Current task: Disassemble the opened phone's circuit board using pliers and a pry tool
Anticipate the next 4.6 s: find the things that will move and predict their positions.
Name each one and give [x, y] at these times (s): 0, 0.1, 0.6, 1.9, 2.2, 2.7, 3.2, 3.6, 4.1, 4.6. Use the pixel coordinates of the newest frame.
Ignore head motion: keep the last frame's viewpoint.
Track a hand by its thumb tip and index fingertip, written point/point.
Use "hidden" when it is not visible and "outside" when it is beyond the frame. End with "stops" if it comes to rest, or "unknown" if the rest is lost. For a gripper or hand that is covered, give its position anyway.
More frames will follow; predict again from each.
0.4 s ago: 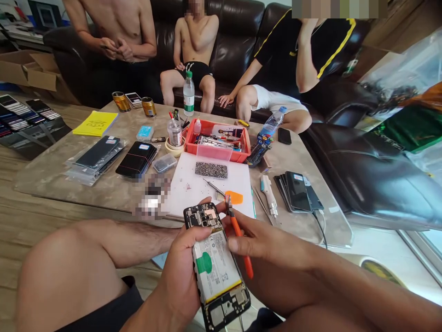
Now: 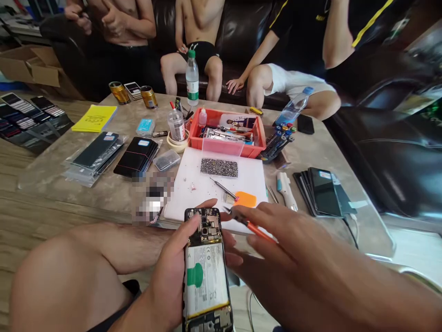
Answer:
opened phone with exposed battery: [207, 275] [208, 272] [216, 281] [214, 317] [201, 330] outside [205, 309] [213, 300] [214, 302] [195, 324]
orange-handled cutting pliers: [247, 223] [240, 229] [236, 242] [247, 261] [252, 267] [258, 261] [236, 255] [234, 260] [235, 259] [247, 258]
left hand: [201, 215]/[212, 204] [194, 207]/[211, 202] [194, 212]/[213, 203] [200, 222]/[225, 214] [198, 227]/[243, 249] [212, 236]/[254, 309] [172, 227]/[197, 208] [174, 228]/[200, 210] [178, 227]/[201, 208] [200, 224]/[233, 235]
right hand: [247, 244]/[241, 232] [237, 243]/[232, 232] [231, 255]/[223, 227] [247, 270]/[242, 250] [250, 278]/[235, 241] [259, 271]/[239, 242] [234, 264]/[224, 231] [232, 271]/[225, 246] [234, 267]/[226, 241] [249, 268]/[242, 243]

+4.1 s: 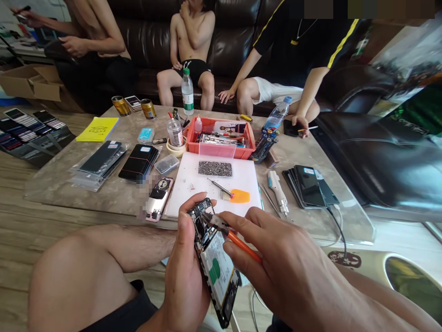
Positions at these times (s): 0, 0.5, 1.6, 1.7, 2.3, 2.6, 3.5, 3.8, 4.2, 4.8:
opened phone with exposed battery: [214, 262] [200, 284] [202, 273] [203, 273] [202, 279] [180, 293] [203, 269] [203, 274] [188, 289] [197, 272]
orange-handled cutting pliers: [230, 234] [239, 231] [221, 241] [221, 241] [228, 238] [236, 222] [225, 240] [229, 236] [237, 221] [223, 244]
left hand: [183, 207]/[200, 196] [200, 208]/[228, 218] [176, 214]/[196, 205] [178, 214]/[198, 205] [189, 212]/[206, 206] [206, 215]/[233, 232] [185, 210]/[204, 203] [192, 208]/[208, 202] [207, 214]/[235, 236] [179, 213]/[197, 205]
right hand: [229, 239]/[222, 222] [240, 238]/[235, 222] [218, 247]/[214, 234] [218, 246]/[215, 236] [226, 242]/[223, 226] [236, 239]/[225, 228] [222, 246]/[217, 237] [225, 242]/[222, 226] [236, 234]/[230, 226] [220, 249]/[214, 239]

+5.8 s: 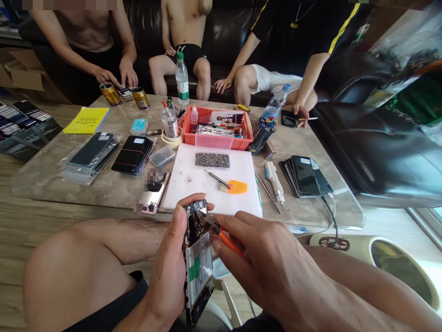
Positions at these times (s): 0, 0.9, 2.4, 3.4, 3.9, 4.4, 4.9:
opened phone with exposed battery: [198, 263] [195, 275] [201, 263] [189, 278] [190, 285] [196, 255] [201, 256]
orange-handled cutting pliers: [222, 234] [229, 231] [221, 236] [232, 226] [230, 192] [218, 226] [217, 230]
left hand: [179, 205]/[199, 198] [193, 203]/[211, 203] [182, 206]/[202, 199] [196, 205]/[219, 216] [208, 210]/[234, 227] [172, 202]/[193, 195] [176, 201]/[196, 195]
right hand: [220, 241]/[216, 239] [227, 236]/[226, 224] [222, 244]/[224, 247] [231, 228]/[234, 225] [226, 209]/[219, 217] [216, 233]/[219, 235] [218, 236]/[218, 236]

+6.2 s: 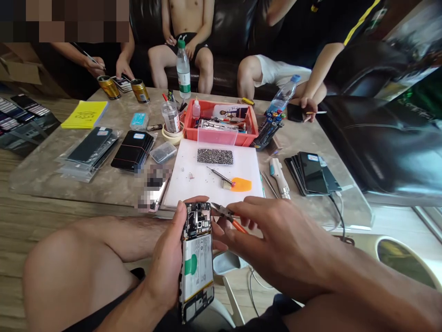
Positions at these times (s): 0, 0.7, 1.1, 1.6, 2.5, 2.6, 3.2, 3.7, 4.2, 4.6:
opened phone with exposed battery: [197, 262] [209, 253] [210, 255] [210, 255] [193, 268] [195, 264] [206, 263] [203, 271] [191, 290] [205, 263]
orange-handled cutting pliers: [234, 219] [226, 231] [226, 232] [227, 233] [237, 215] [234, 221] [225, 235] [233, 228] [239, 198] [231, 235]
left hand: [186, 201]/[205, 199] [188, 199]/[207, 194] [188, 201]/[207, 195] [191, 201]/[209, 196] [190, 199]/[212, 203] [186, 200]/[208, 199] [190, 202]/[209, 196] [196, 200]/[212, 198] [219, 214]/[246, 233] [186, 205]/[207, 200]
right hand: [226, 226]/[239, 231] [224, 240]/[235, 243] [222, 241]/[235, 245] [226, 242]/[234, 244] [232, 221]/[238, 219] [229, 230]/[239, 231] [222, 246]/[238, 252] [230, 236]/[237, 237] [234, 223]/[233, 223] [227, 246]/[238, 250]

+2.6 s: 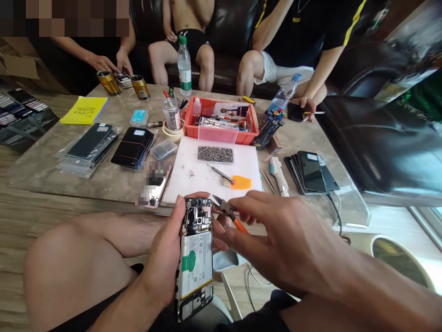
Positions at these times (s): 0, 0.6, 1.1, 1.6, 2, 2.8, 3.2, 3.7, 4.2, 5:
opened phone with exposed battery: [195, 258] [207, 256] [203, 264] [192, 282] [206, 257] [207, 267] [192, 280] [197, 254] [197, 224] [201, 206]
orange-handled cutting pliers: [234, 217] [230, 231] [236, 225] [246, 195] [233, 230] [240, 227] [256, 211] [237, 170] [217, 164] [246, 160]
left hand: [187, 195]/[208, 196] [191, 197]/[210, 192] [197, 196]/[213, 194] [220, 210]/[246, 229] [188, 201]/[208, 196] [201, 200]/[218, 200] [208, 208]/[230, 217] [193, 194]/[215, 195] [192, 182]/[204, 180] [191, 176]/[207, 176]
right hand: [229, 225]/[239, 226] [223, 240]/[238, 247] [231, 231]/[237, 233] [235, 218]/[233, 218] [227, 241]/[238, 245] [234, 231]/[242, 234] [247, 218]/[252, 218] [238, 176]/[236, 173] [220, 170]/[220, 170] [246, 165]/[248, 163]

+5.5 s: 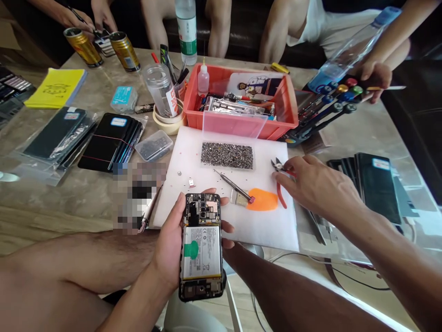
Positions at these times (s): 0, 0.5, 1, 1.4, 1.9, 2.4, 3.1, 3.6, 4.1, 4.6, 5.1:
opened phone with exposed battery: [202, 246] [202, 245] [202, 245] [202, 245] [202, 245] [202, 245] [202, 245] [201, 245] [197, 248] [204, 268] outside
orange-handled cutting pliers: [285, 175] [276, 170] stops
small metal screwdriver with red cap: [234, 186] [234, 186] [234, 184] [237, 183] [240, 180] [240, 179] [241, 179] [242, 178] [244, 175] stops
left hand: [187, 194]/[214, 191] [186, 194]/[213, 190] [184, 194]/[213, 190] [186, 194]/[214, 189] [185, 194]/[214, 190] [185, 194]/[214, 188] [186, 194]/[214, 187] [185, 193]/[213, 189] [188, 198]/[206, 192] [193, 214]/[219, 211] [174, 265]/[242, 284]
right hand: [278, 171]/[286, 169] [240, 195]/[242, 184] [244, 190]/[248, 192] [248, 189]/[251, 192] [254, 184]/[254, 186] [255, 183]/[253, 184] [256, 184]/[252, 184] [266, 180]/[260, 179] [336, 192]/[330, 195] [306, 215]/[300, 205] [300, 220]/[296, 212]

